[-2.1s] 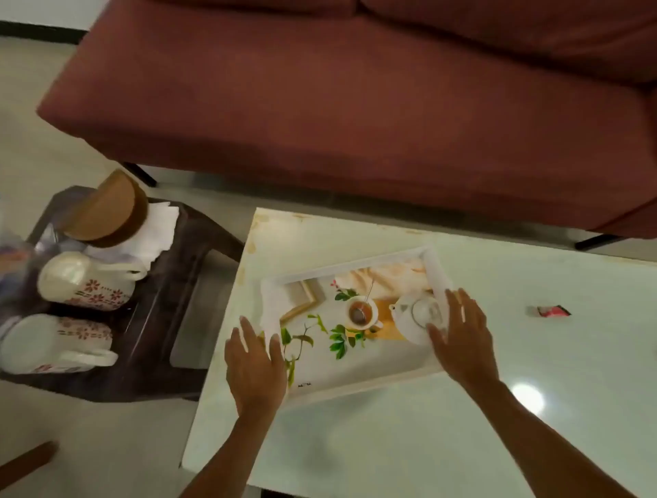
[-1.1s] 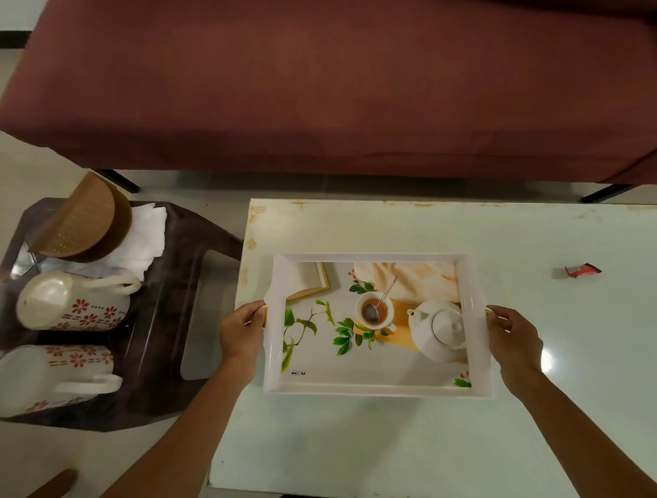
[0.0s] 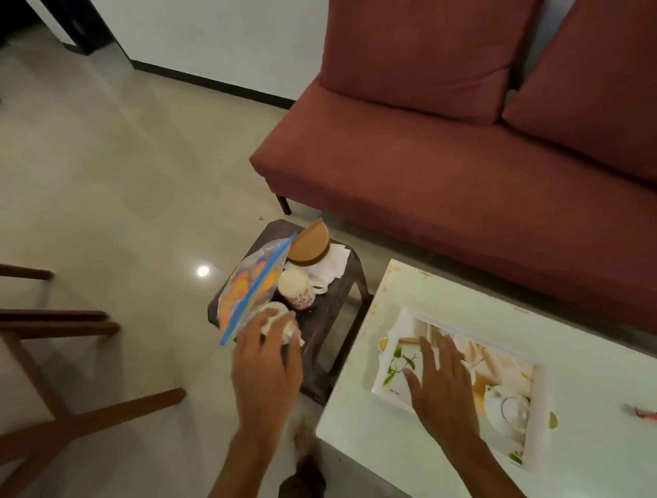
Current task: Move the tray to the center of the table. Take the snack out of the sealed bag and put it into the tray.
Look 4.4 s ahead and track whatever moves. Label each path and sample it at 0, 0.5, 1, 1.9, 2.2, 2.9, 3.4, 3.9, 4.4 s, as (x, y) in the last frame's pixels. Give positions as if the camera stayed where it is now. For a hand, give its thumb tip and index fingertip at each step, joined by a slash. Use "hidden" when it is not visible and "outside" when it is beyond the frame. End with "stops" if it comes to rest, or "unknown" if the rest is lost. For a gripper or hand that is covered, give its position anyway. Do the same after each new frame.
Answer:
clear zip bag with blue seal: (251, 287) (259, 280) (238, 258) (427, 427) (478, 443) (469, 442) (436, 416) (391, 397) (385, 398)
orange Kurkure snack packet: hidden hidden hidden hidden hidden (443, 407) (443, 407) (410, 398) (438, 411)
left hand: (295, 335)/(286, 317) (227, 283)/(230, 288) (160, 257)/(169, 262) (443, 385)/(460, 396) (502, 425)/(521, 430) (422, 387)/(439, 391) (401, 394)/(414, 387) (353, 376)/(367, 375) (357, 375)/(372, 373)
right hand: (407, 373)/(425, 345) (294, 330)/(315, 298) (186, 249)/(191, 261) (444, 420)/(451, 436) (529, 450)/(523, 471) (628, 477)/(621, 474) (532, 436)/(511, 436) (377, 395)/(409, 383) (463, 376)/(464, 376)

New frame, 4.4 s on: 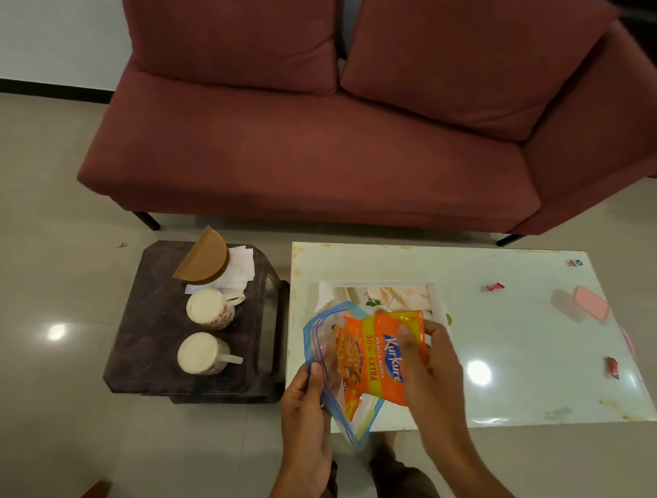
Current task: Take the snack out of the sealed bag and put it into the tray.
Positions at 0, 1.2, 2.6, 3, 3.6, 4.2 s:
clear zip bag with blue seal: (341, 370) (393, 374) (384, 369) (364, 351) (365, 360) (401, 358)
orange Kurkure snack packet: (382, 356) (437, 296) (444, 297) stops
orange Kurkure snack packet: hidden (398, 358) (392, 362) (363, 356) (476, 334) (448, 343)
left hand: (318, 366)/(330, 357) (360, 372)/(366, 362) (387, 384)/(386, 366) (347, 370)/(355, 362) (340, 369)/(340, 355) (377, 364)/(376, 352)
right hand: (406, 326)/(404, 324) (455, 275)/(463, 271) (400, 367)/(394, 357) (365, 356)/(381, 331) (494, 319)/(497, 317) (461, 332)/(467, 331)

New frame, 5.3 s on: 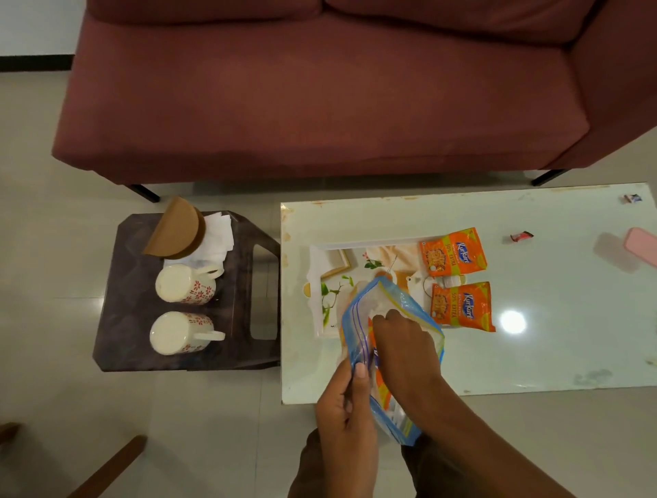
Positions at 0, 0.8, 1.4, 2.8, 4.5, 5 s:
clear zip bag with blue seal: (385, 349) (336, 336) (359, 359) (390, 386) hidden (361, 352)
orange Kurkure snack packet: (382, 375) (495, 315) (445, 313) (447, 301) stops
pink snack packet: hidden (350, 359) (350, 359) (380, 411) (433, 252) (432, 253)
left hand: (361, 369)/(354, 345) (307, 343)/(316, 328) (328, 370)/(328, 352) (359, 395)/(350, 369) unknown
right hand: (383, 336)/(374, 321) (524, 268)/(542, 248) (456, 289)/(464, 282) (377, 372)/(373, 350) (447, 234)/(449, 232) (434, 261)/(434, 252)

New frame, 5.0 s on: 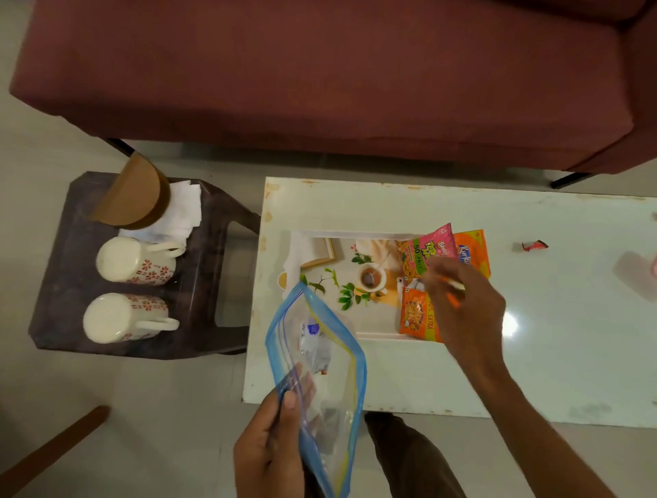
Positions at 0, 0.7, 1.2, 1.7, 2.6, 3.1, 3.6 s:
clear zip bag with blue seal: (318, 380) (266, 445) (235, 400) (250, 395) (322, 404) (418, 414) (505, 417)
orange Kurkure snack packet: (314, 347) (270, 361) (244, 370) (401, 364) (409, 315) (421, 311) (421, 311)
left hand: (292, 390)/(305, 367) (228, 443)/(248, 415) (205, 426)/(216, 402) (218, 399)/(235, 387) (294, 409)/(305, 388) (360, 388)/(391, 398) (522, 393)/(495, 370)
right hand: (427, 273)/(429, 261) (278, 395)/(276, 359) (226, 415)/(230, 401) (428, 378)/(457, 342) (434, 311)/(438, 301) (450, 403)/(459, 334) (497, 420)/(491, 389)

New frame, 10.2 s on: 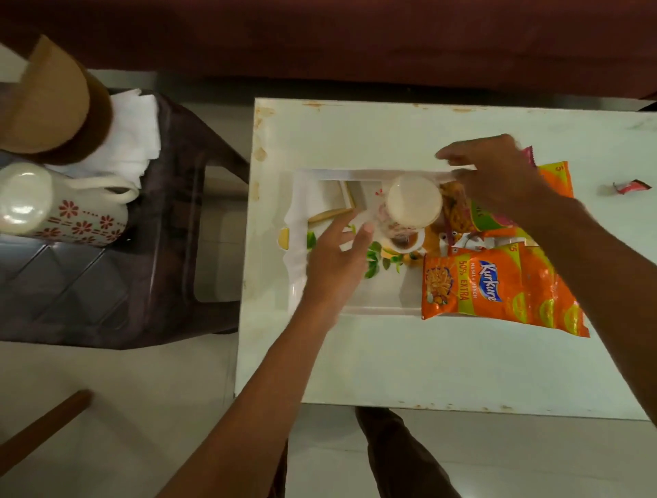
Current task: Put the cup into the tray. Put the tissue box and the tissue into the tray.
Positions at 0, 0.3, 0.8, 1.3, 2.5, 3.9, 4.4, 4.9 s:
white mug with red flowers: (60, 205) (60, 205) (70, 204) (148, 224) (390, 276) stops
brown semicircular tissue holder: (51, 105) (51, 105) (51, 105) (51, 105) (51, 105) (22, 113) (256, 225) (319, 241)
left hand: (371, 220)/(363, 208) outside outside/(1, 197) (67, 210)/(90, 197) (372, 255)/(375, 242) outside (212, 205)/(259, 213) (289, 213)/(316, 219)
right hand: (459, 173)/(444, 159) (321, 204)/(310, 190) (104, 212)/(94, 156) (187, 239)/(180, 221) (412, 302)/(413, 290) outside/(47, 105) (283, 204)/(282, 192) (352, 207)/(341, 209)

